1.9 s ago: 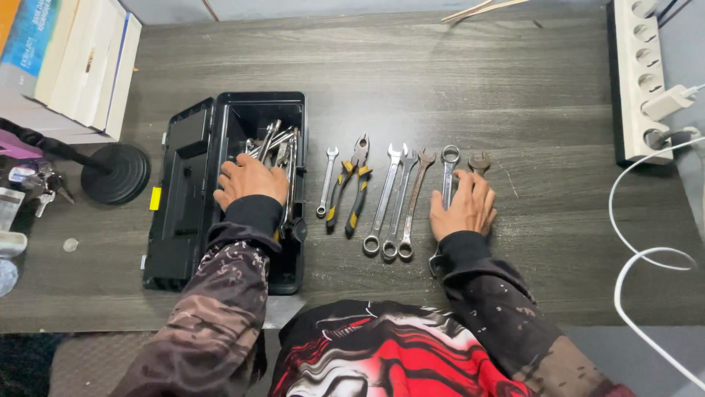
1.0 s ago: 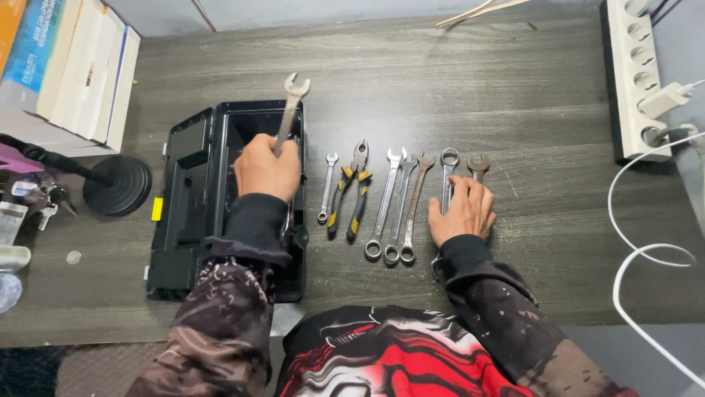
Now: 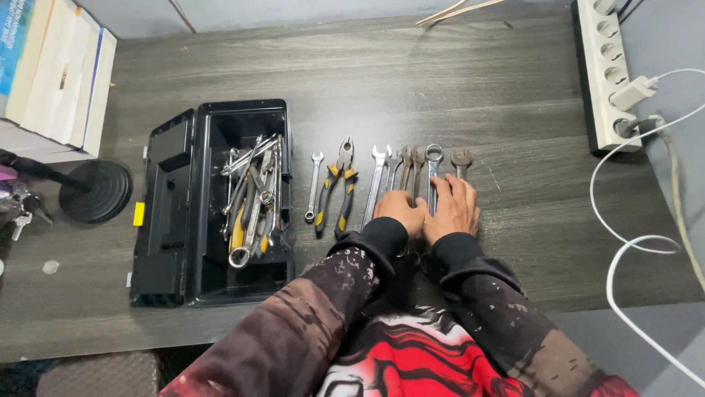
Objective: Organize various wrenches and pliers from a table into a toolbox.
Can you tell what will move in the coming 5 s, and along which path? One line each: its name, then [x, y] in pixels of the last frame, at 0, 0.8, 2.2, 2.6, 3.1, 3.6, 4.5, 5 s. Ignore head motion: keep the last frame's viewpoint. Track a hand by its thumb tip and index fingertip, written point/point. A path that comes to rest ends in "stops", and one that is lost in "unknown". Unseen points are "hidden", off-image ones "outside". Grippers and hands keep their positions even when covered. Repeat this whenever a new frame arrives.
bunch of silver wrenches: hidden hidden [228, 133] [247, 107] [371, 190] [352, 186] [360, 187] [358, 191]
small silver wrench: [252, 153] hidden [253, 140] [285, 113] [407, 176] [473, 200] stops
left hand: [420, 205]/[411, 207] [266, 169]/[247, 163] [232, 153]/[217, 155] [251, 135]/[251, 139] [367, 200]/[372, 201] [345, 195]/[348, 190] [346, 210]/[334, 206] [270, 183]/[248, 179]
right hand: [420, 203]/[434, 181] [418, 202]/[433, 182] [414, 175]/[424, 162] [362, 173]/[357, 168] [403, 171]/[398, 176] [473, 199]/[479, 200] [405, 204]/[420, 173] [403, 209]/[417, 174]

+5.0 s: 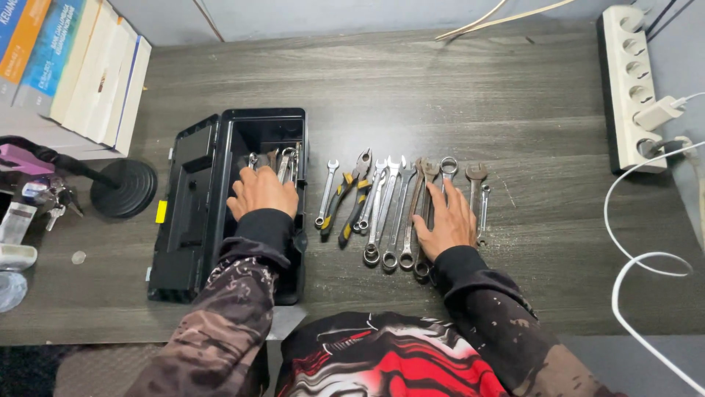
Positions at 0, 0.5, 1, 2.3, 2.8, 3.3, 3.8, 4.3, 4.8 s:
medium silver wrench: hidden hidden [272, 184] [400, 205] stops
black and yellow cutting pliers: [264, 196] [264, 196] [264, 196] [264, 196] [266, 197] [267, 198] [259, 188] [322, 138] [354, 201]
left hand: [288, 186]/[268, 181] [290, 185]/[268, 182] [276, 188]/[261, 181] [395, 215]/[392, 209] [290, 189]/[267, 187] [289, 190]/[270, 182] [263, 184]/[254, 175] [305, 139]/[308, 132] [357, 206]/[354, 201]

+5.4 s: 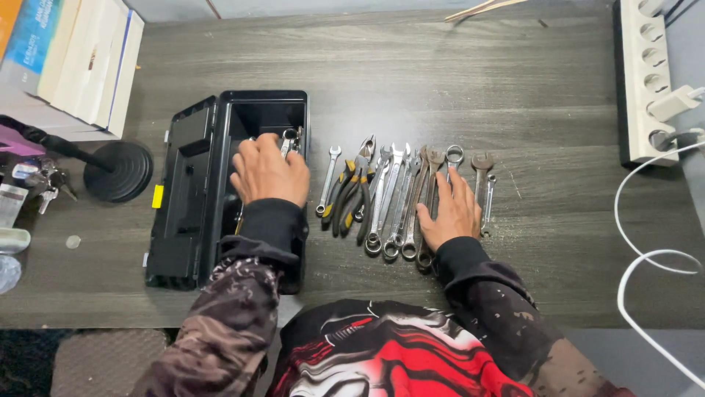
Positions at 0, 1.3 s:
left hand: [291, 153]/[279, 141] [266, 162]/[253, 178]

